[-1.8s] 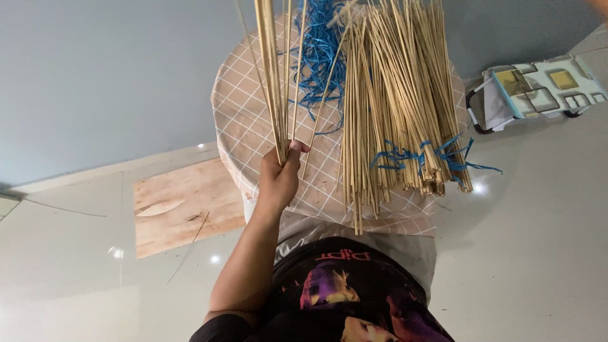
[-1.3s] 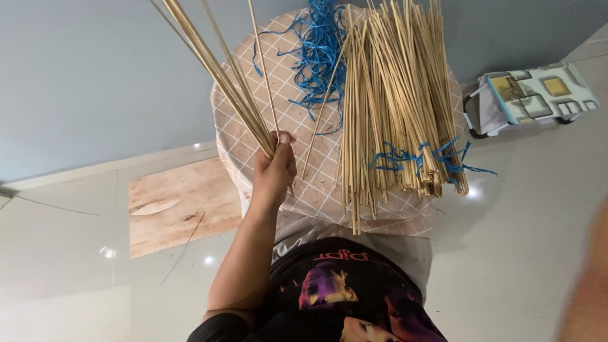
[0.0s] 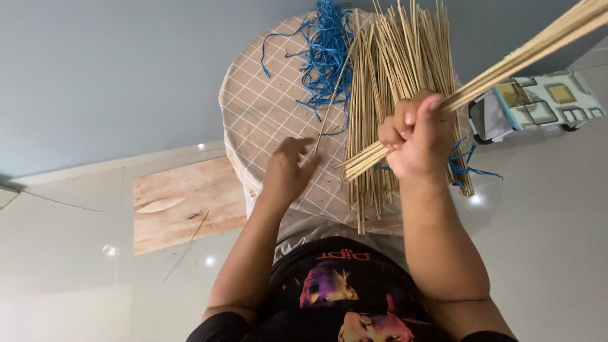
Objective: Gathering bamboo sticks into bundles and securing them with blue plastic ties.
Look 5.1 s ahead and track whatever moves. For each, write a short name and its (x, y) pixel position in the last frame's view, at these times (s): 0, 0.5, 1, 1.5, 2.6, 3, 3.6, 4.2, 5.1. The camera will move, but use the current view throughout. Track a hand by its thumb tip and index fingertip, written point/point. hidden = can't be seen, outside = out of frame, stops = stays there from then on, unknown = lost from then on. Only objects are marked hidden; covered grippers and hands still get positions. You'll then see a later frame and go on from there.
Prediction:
bundle of bamboo sticks: (499, 72) (416, 73) (451, 70) (262, 77) (276, 62) (264, 63) (174, 71) (174, 69) (387, 84)
left hand: (323, 159)/(315, 141) (303, 152)/(301, 152) (330, 170)/(329, 158) (322, 160)/(307, 131) (327, 141)/(318, 163) (323, 141)/(318, 164) (315, 126)/(327, 146) (294, 129)/(299, 160) (344, 171)/(330, 177)
right hand: (437, 97)/(411, 126) (347, 141)/(347, 163) (353, 116)/(342, 138) (289, 168)/(294, 178) (368, 165)/(367, 165) (366, 155)/(370, 158) (325, 164)/(331, 161) (319, 171)/(322, 163) (322, 135)/(329, 154)

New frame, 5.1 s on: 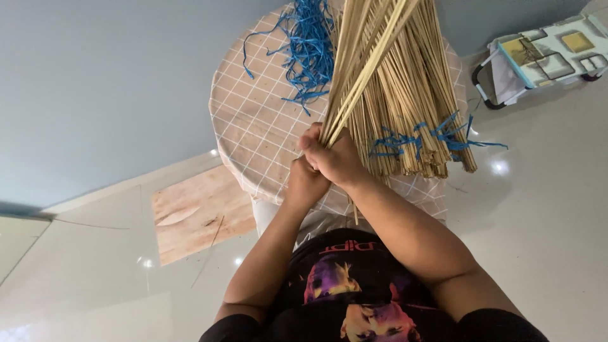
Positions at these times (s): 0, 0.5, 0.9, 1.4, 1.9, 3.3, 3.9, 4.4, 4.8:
bundle of bamboo sticks: (361, 71) (303, 71) (336, 64) (374, 57) (137, 154) (146, 143) (213, 161) (216, 141) (248, 140)
blue plastic tie: (251, 35) (251, 35) (251, 35) (251, 35) (251, 35) (251, 35) (232, 37) (198, 59) (264, 133)
left hand: (334, 166)/(320, 175) (330, 169)/(322, 166) (330, 171)/(324, 176) (331, 196)/(311, 152) (238, 158)/(256, 187) (266, 220)/(225, 193) (222, 146)/(224, 162) (210, 141)/(222, 162) (241, 142)/(240, 113)
right hand: (300, 135)/(312, 153) (288, 143)/(301, 165) (300, 123)/(305, 146) (322, 152)/(317, 167) (293, 207)/(306, 211) (295, 184)/(299, 179) (224, 54)/(245, 61) (205, 64)/(200, 64) (298, 128)/(290, 133)

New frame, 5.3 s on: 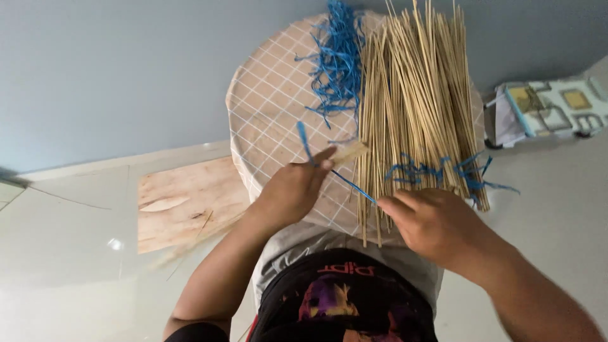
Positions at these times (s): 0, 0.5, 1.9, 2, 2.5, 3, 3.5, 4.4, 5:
bundle of bamboo sticks: (237, 219) (263, 225) (272, 137) (326, 110) (335, 119) (306, 140) (304, 138) (315, 148) (314, 150)
blue plastic tie: (342, 178) (320, 190) (363, 200) (359, 199) (351, 195) (323, 192) (322, 187) (329, 205) (331, 196)
left hand: (332, 167)/(333, 165) (336, 202)/(330, 206) (345, 184)/(349, 188) (355, 191)/(359, 187) (348, 211)/(353, 195) (320, 200)/(322, 196) (326, 196)/(326, 194) (326, 221)/(314, 211) (312, 204)/(316, 206)
right hand: (393, 209)/(379, 202) (327, 193)/(330, 200) (352, 206)/(349, 211) (352, 207)/(350, 211) (342, 204)/(342, 208) (333, 199)/(324, 192) (329, 194)/(324, 188) (332, 209)/(325, 204) (350, 198)/(344, 196)

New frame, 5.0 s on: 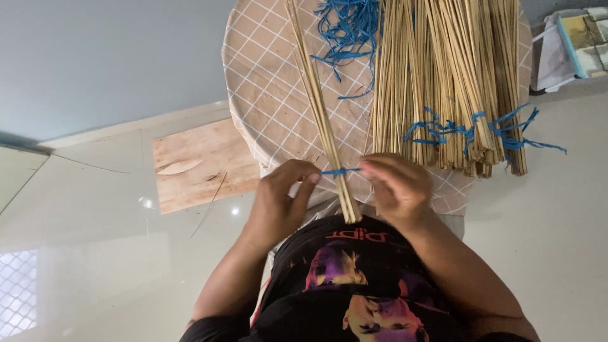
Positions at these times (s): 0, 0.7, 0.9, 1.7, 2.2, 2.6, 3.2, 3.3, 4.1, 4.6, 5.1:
bundle of bamboo sticks: (320, 114) (318, 127) (294, 101) (360, 31) (530, 0) (516, 59) hidden hidden hidden hidden hidden
blue plastic tie: (339, 172) (336, 193) (333, 190) (374, 169) (532, 111) hidden hidden hidden hidden hidden hidden
bundle of bamboo sticks: hidden hidden hidden hidden hidden (386, 103) (344, 81) (345, 83) (296, 32) (211, 49) (198, 43)
left hand: (319, 177)/(323, 180) (314, 151)/(335, 151) (315, 148)/(314, 142) (365, 130)/(369, 98) (395, 133)/(366, 109) (390, 138)/(369, 122) (356, 106)/(346, 120) (353, 102)/(340, 120) (303, 136)/(329, 130) (307, 145)/(343, 122) (263, 120)/(297, 141)
right hand: (363, 168)/(356, 167) (365, 188)/(359, 185) (385, 181)/(374, 175) (381, 179)/(379, 144) (533, 123)/(534, 112) (549, 115)/(557, 105) (581, 139)/(580, 119) (592, 147)/(594, 128) (405, 114)/(378, 113) (310, 137)/(294, 114) (349, 113)/(344, 95)

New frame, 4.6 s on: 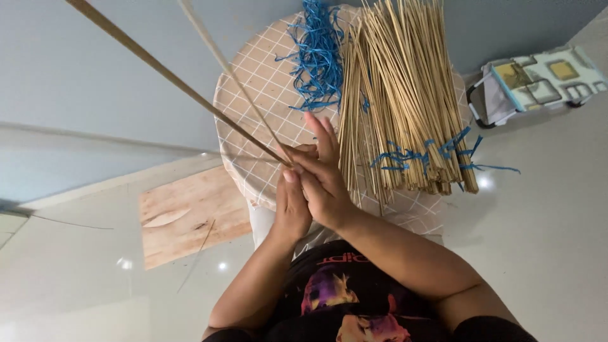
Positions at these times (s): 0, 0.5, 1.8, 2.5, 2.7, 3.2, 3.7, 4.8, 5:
bundle of bamboo sticks: (214, 100) (204, 96) (213, 110) (275, 88) (264, 85) (172, 107) (268, 85) (273, 89) (277, 85)
left hand: (291, 168)/(319, 150) (255, 151)/(284, 168) (293, 136)/(309, 143) (297, 136)/(296, 162) (297, 137)/(296, 163) (269, 132)/(289, 134) (296, 143)/(296, 165) (298, 133)/(298, 116) (300, 135)/(308, 127)
right hand: (294, 163)/(280, 145) (325, 145)/(320, 132) (304, 167)/(302, 161) (345, 159)/(357, 162) (350, 150)/(357, 152) (335, 148)/(347, 152) (353, 150)/(360, 154) (356, 159)/(359, 159) (358, 159)/(362, 151)

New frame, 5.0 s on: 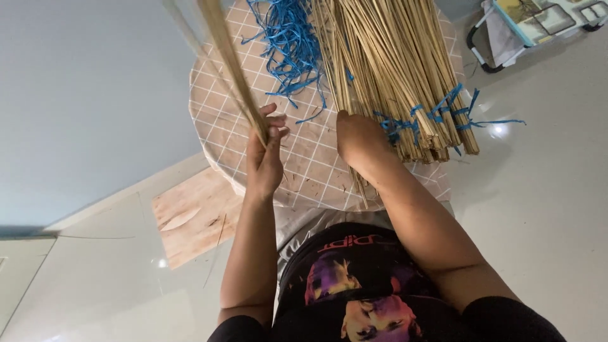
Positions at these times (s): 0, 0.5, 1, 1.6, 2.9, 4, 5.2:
bundle of bamboo sticks: (236, 76) (196, 175) (245, 79) (301, 71) (292, 74) (163, 99) (109, 168)
left hand: (272, 127)/(280, 116) (270, 126)/(283, 119) (294, 139)/(308, 125) (301, 132)/(305, 132) (268, 154)/(260, 130) (260, 140)/(279, 164) (197, 160)/(225, 176)
right hand: (343, 138)/(346, 128) (355, 143)/(346, 118) (308, 148)/(311, 136) (287, 140)/(298, 48) (281, 132)/(293, 149) (282, 176)/(285, 185) (291, 190)/(286, 194)

